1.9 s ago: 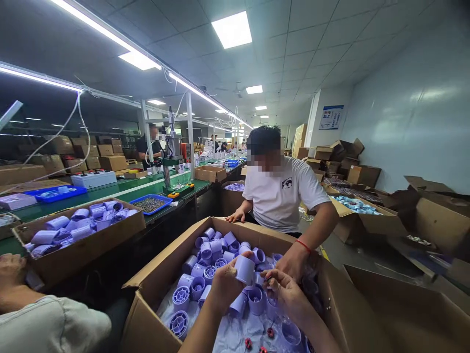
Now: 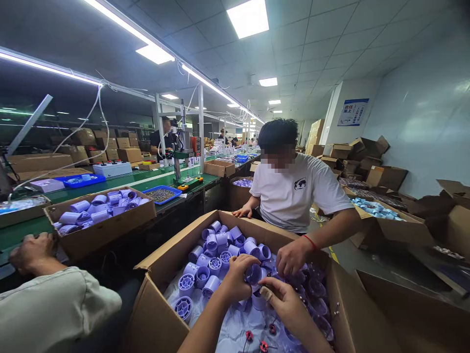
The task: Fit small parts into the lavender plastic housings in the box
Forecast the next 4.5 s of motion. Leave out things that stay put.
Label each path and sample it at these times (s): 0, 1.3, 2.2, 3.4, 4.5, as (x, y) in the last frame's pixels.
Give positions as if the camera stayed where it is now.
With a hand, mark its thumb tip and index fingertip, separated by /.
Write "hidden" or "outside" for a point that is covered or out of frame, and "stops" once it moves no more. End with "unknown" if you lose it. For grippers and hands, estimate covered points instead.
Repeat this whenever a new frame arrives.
lavender plastic housing: (253, 274) (263, 277) (263, 278) (277, 280) outside
small red wired component: (260, 287) (262, 278) (265, 281) (263, 279) hidden
left hand: (250, 289)/(263, 268) (261, 282)/(264, 270) (265, 286)/(267, 274) (257, 287)/(263, 262) (247, 261)/(248, 255)
right hand: (260, 287)/(256, 286) (263, 276)/(258, 274) (264, 278)/(266, 283) (262, 272)/(264, 263) (258, 306)/(267, 315)

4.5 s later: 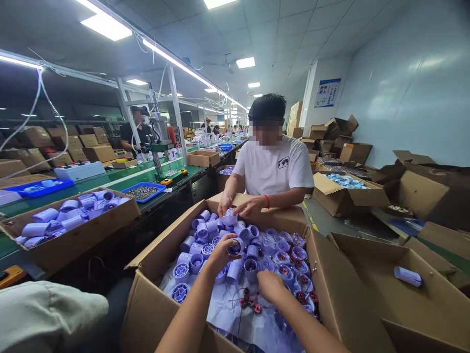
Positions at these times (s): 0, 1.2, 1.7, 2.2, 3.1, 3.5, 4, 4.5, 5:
lavender plastic housing: (234, 246) (236, 248) (251, 251) (239, 244) (240, 245) (240, 243) (239, 243) (251, 253) (253, 253)
small red wired component: hidden (276, 243) (266, 243) (268, 255) (252, 256) (249, 259) (253, 254) stops
left hand: (237, 242)/(237, 237) (238, 241)/(241, 234) (257, 267)/(256, 241) (242, 253)/(244, 236) (245, 250)/(247, 237) (246, 249)/(245, 235) (245, 248)/(244, 235) (251, 263)/(259, 248) (250, 263)/(257, 246)
right hand: (250, 279)/(258, 285) (275, 241)/(275, 237) (266, 242)/(264, 240) (271, 254)/(266, 249) (257, 255)/(254, 250) stops

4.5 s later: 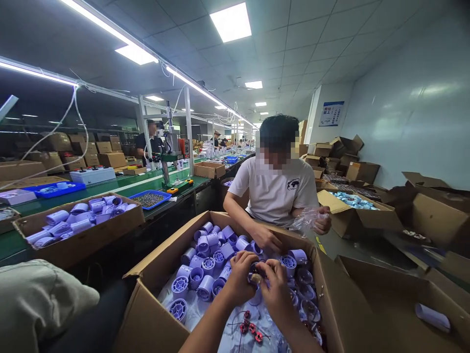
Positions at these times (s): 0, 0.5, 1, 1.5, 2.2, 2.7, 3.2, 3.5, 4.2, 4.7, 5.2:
lavender plastic housing: (254, 271) (256, 271) (257, 275) (256, 281) (285, 261) outside hidden hidden hidden hidden hidden
lavender plastic housing: hidden hidden hidden hidden hidden hidden (237, 260) (237, 253) (235, 254) (251, 273) (243, 259)
small red wired component: (256, 272) (257, 273) (266, 271) (258, 280) hidden hidden hidden hidden hidden hidden hidden
small red wired component: hidden hidden hidden hidden hidden hidden hidden (267, 266) (267, 261) (265, 259) (260, 278)
left hand: (254, 282)/(263, 266) (253, 282)/(261, 263) (251, 292)/(263, 275) (245, 299)/(260, 283) (249, 282)/(254, 262) (242, 304)/(247, 279) (242, 270)/(237, 255) (240, 265)/(236, 243) (235, 244)/(235, 244) (261, 290)/(259, 264) (251, 267)/(242, 254)
right hand: (255, 273)/(254, 267) (257, 272)/(254, 267) (260, 276)/(259, 267) (260, 285)/(254, 273) (287, 259)/(290, 254) (290, 268)/(294, 274) (248, 307)/(255, 303) (264, 264)/(267, 264) (267, 257)/(263, 256) (269, 257)/(263, 254) (260, 279)/(257, 273)

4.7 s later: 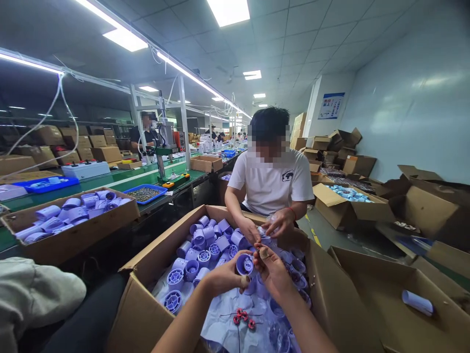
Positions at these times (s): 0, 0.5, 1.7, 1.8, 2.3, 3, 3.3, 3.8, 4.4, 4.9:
lavender plastic housing: (245, 265) (238, 251) (243, 259) (244, 260) (243, 259) (246, 263) (241, 261) (242, 265) (247, 269) (311, 254)
small red wired component: (258, 251) (253, 269) (253, 266) (253, 266) (246, 261) (249, 266) (243, 264) (244, 268) (248, 271) hidden
left hand: (253, 281)/(253, 256) (245, 259)/(236, 247) (243, 265)/(243, 250) (245, 266)/(244, 251) (246, 266)/(243, 251) (249, 268)/(247, 254) (247, 266)/(241, 254) (252, 268)/(241, 255) (252, 279)/(250, 258) (250, 276)/(251, 267)
right hand: (262, 249)/(257, 246) (253, 271)/(250, 265) (248, 269)/(250, 268) (249, 267)/(250, 265) (248, 263)/(244, 257) (249, 263)/(243, 264) (246, 267)/(239, 268) (249, 265)/(249, 261) (245, 269)/(246, 257) (313, 252)/(315, 249)

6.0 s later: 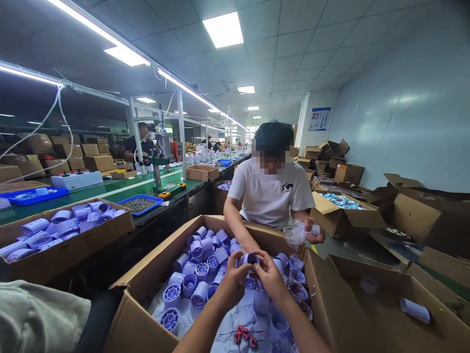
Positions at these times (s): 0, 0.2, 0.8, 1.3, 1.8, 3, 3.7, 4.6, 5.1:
lavender plastic housing: (248, 262) (251, 264) (244, 272) (236, 273) (233, 272) (237, 271) (242, 278) (246, 277) (248, 283)
small red wired component: (256, 263) (258, 264) (262, 261) (257, 268) (263, 267) (247, 288) (248, 279) (247, 280) (249, 284)
left hand: (244, 272)/(255, 269) (249, 279)/(248, 261) (257, 288)/(249, 266) (235, 285)/(247, 257) (239, 287)/(240, 259) (236, 283)/(243, 264) (241, 290)/(251, 271) (246, 287)/(252, 268) (249, 296)/(258, 275)
right hand: (252, 261)/(252, 255) (252, 262)/(255, 258) (262, 256)/(258, 258) (258, 265)/(255, 265) (267, 265)/(265, 264) (249, 291)/(241, 288) (246, 281)/(243, 273) (248, 279)/(246, 281) (252, 278)/(249, 283)

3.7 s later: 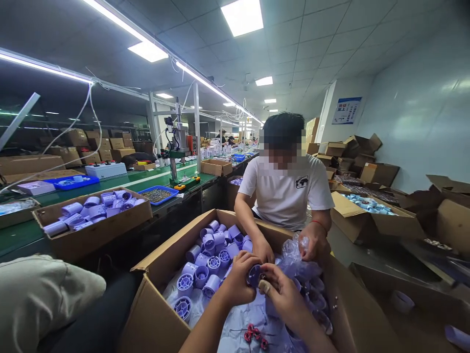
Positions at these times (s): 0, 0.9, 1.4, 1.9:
lavender plastic housing: (254, 276) (259, 276) (261, 283) (267, 285)
left hand: (253, 288)/(264, 270) (259, 286)/(266, 268) (261, 295)/(272, 276) (256, 309)/(273, 292)
right hand: (259, 280)/(255, 271) (261, 278)/(259, 280) (265, 278)/(262, 283) (264, 290)/(260, 269)

